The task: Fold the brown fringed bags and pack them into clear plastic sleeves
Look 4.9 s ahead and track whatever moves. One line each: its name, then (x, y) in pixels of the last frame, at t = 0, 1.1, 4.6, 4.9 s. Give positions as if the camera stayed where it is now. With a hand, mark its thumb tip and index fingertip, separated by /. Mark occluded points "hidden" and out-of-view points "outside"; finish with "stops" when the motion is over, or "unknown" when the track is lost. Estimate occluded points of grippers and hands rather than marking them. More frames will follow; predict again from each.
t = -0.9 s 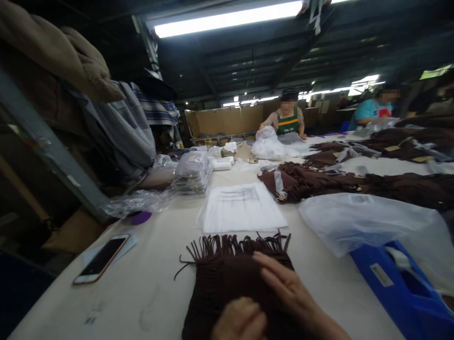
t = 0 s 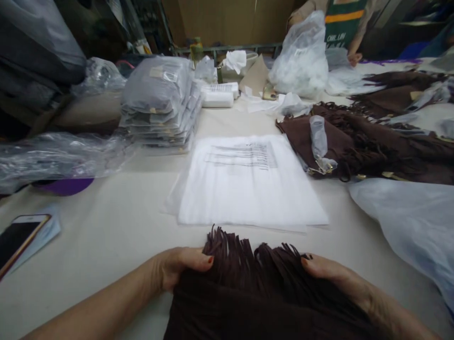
brown fringed bag: (259, 297) outside outside outside
large frosted plastic bag with barcode: (415, 222) hidden outside outside
left hand: (212, 265)/(235, 277) outside outside unknown
right hand: (300, 265)/(275, 271) outside unknown

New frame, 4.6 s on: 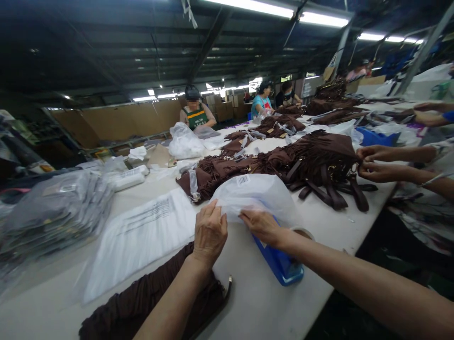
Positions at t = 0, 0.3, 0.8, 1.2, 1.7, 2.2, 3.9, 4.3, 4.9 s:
small clear plastic pouch: hidden (255, 232) (235, 299) outside (119, 320) (137, 306) (161, 298) (148, 293) (148, 293)
left hand: (222, 215)/(222, 207) (226, 244)/(229, 220) (215, 274)/(227, 276) (142, 335)/outside (100, 328)/outside (110, 317)/(116, 300) (146, 330)/(156, 299) (151, 336)/(155, 296) (149, 308)/(159, 293)

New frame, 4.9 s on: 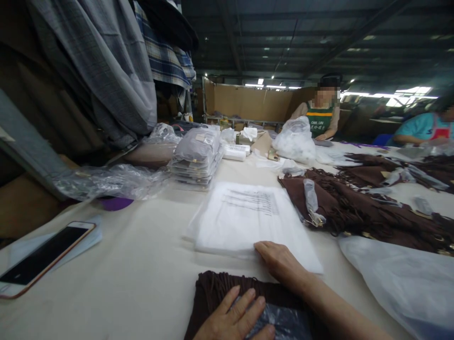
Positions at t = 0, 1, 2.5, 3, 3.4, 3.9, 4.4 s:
clear plastic sleeve with printed text: (254, 217) (253, 218) (257, 221) (258, 228) (259, 227) (261, 230) (260, 231)
left hand: (253, 330)/(272, 328) (243, 241)/(241, 245) (205, 232)/(203, 231) (213, 247)/(205, 238) unknown

